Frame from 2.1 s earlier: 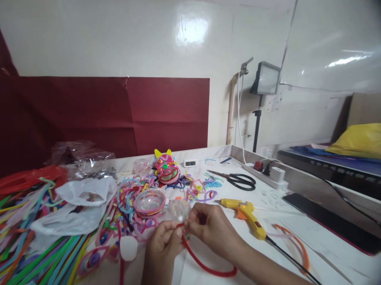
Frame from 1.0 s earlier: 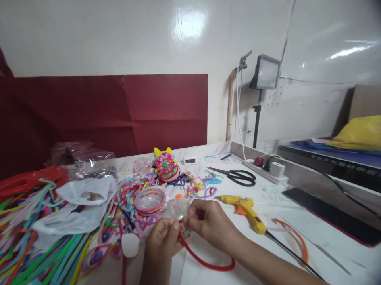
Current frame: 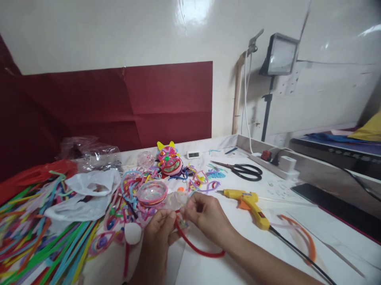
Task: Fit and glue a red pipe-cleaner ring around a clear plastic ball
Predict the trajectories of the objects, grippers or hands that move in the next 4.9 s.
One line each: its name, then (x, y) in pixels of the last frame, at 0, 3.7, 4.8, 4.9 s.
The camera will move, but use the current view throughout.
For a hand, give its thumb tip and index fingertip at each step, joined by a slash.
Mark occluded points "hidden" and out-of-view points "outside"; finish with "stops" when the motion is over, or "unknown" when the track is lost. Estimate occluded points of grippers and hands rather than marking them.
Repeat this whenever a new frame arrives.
red pipe-cleaner ring: (197, 241) (184, 235) (194, 240) (194, 240)
left hand: (179, 210)/(175, 215) (179, 212)/(177, 224) stops

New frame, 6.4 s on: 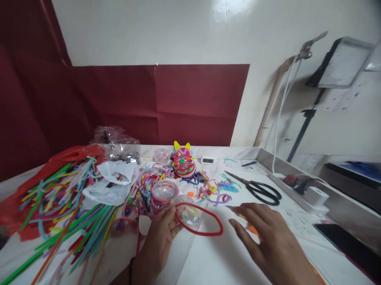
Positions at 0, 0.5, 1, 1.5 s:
yellow hot glue gun: (252, 226) (260, 224) (258, 220) (267, 208)
red pipe-cleaner ring: (199, 219) (205, 206) (217, 208) (213, 206)
clear plastic ball: (186, 215) (194, 202) (197, 199) (197, 198)
left hand: (176, 208)/(176, 206) (182, 199)/(181, 195) (195, 197)/(192, 199) (192, 197)/(188, 198)
right hand: (234, 222)/(232, 212) (273, 251)/(262, 233) (262, 231)/(260, 233) (266, 220)/(268, 222)

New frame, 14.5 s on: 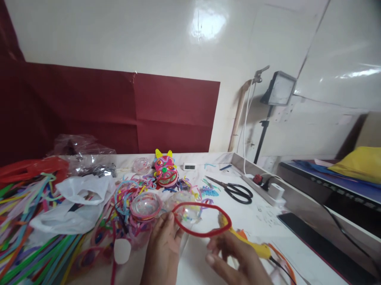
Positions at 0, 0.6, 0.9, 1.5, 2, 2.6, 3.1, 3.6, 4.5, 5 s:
left hand: (174, 212)/(172, 214) (176, 214)/(176, 213) (175, 214)/(174, 213) (175, 215)/(171, 213) (176, 216)/(171, 214) (173, 219)/(170, 214) (172, 220)/(170, 214) (172, 220)/(170, 214) (173, 217)/(173, 214) (189, 223)/(178, 216)
right hand: (210, 253)/(209, 248) (188, 231)/(192, 224) (191, 226)/(192, 229) (194, 220)/(195, 226) (193, 219)/(195, 230) (194, 220)/(194, 232) (191, 217)/(195, 229) (190, 217)/(195, 226) (192, 221)/(199, 227) (194, 223)/(201, 227)

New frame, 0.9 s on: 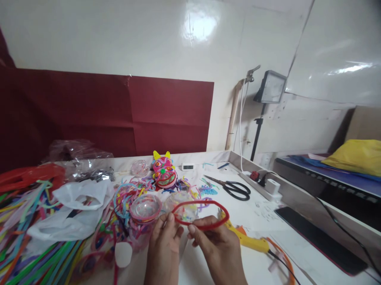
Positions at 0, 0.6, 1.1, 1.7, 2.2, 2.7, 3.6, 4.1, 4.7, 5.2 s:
clear plastic ball: (183, 208) (182, 209) (181, 209) (182, 210) (182, 210) (181, 211) (184, 211) (186, 211) (187, 213) (190, 213)
left hand: (174, 214)/(174, 214) (174, 216)/(170, 213) (175, 217)/(170, 214) (173, 220)/(170, 214) (172, 221)/(169, 214) (172, 220)/(169, 214) (173, 218)/(173, 215) (189, 222)/(178, 216) stops
right hand: (190, 224)/(191, 228) (193, 219)/(195, 224) (193, 218)/(194, 229) (193, 218)/(194, 231) (191, 216)/(195, 228) (189, 217)/(194, 225) (191, 220)/(199, 225) (193, 221)/(200, 225) (195, 220)/(198, 226) (198, 222)/(199, 222)

